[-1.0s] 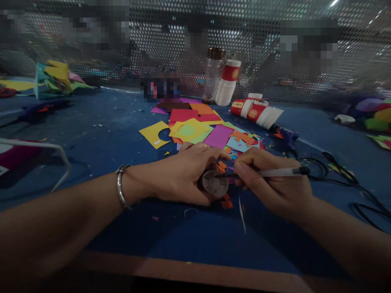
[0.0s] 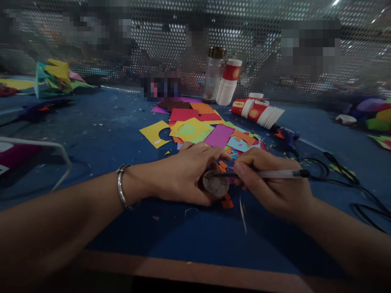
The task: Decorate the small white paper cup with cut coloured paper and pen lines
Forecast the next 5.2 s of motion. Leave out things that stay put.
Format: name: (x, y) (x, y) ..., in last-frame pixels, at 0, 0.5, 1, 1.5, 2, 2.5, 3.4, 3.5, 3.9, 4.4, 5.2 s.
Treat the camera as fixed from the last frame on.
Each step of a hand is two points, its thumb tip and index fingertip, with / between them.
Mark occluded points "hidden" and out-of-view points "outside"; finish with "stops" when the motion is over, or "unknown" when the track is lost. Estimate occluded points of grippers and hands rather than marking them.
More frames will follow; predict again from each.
small white paper cup: (215, 184) (215, 184) (214, 180) (214, 181) (214, 177) (215, 174) (215, 171) (215, 171) (216, 176) stops
clear pen with black ends: (264, 174) (265, 172) (282, 169) (282, 166) (285, 163) (281, 159) (287, 154) (290, 153) (292, 159) (271, 168) (264, 167)
left hand: (216, 200)/(227, 170) (214, 200)/(225, 171) (213, 196)/(229, 158) (218, 201)/(225, 155) (219, 193)/(220, 152) (208, 187)/(224, 152) (210, 186)/(225, 156) (208, 184)/(225, 162) (216, 187)/(220, 164) (220, 185)/(220, 163) (219, 185)/(220, 163)
right hand: (238, 166)/(240, 181) (238, 163)/(242, 179) (250, 158)/(249, 171) (251, 157)/(253, 173) (254, 154)/(256, 169) (254, 153)/(248, 163) (259, 147)/(247, 151) (261, 146)/(247, 151) (261, 150)/(250, 166) (243, 160)/(237, 173) (238, 161)/(234, 176)

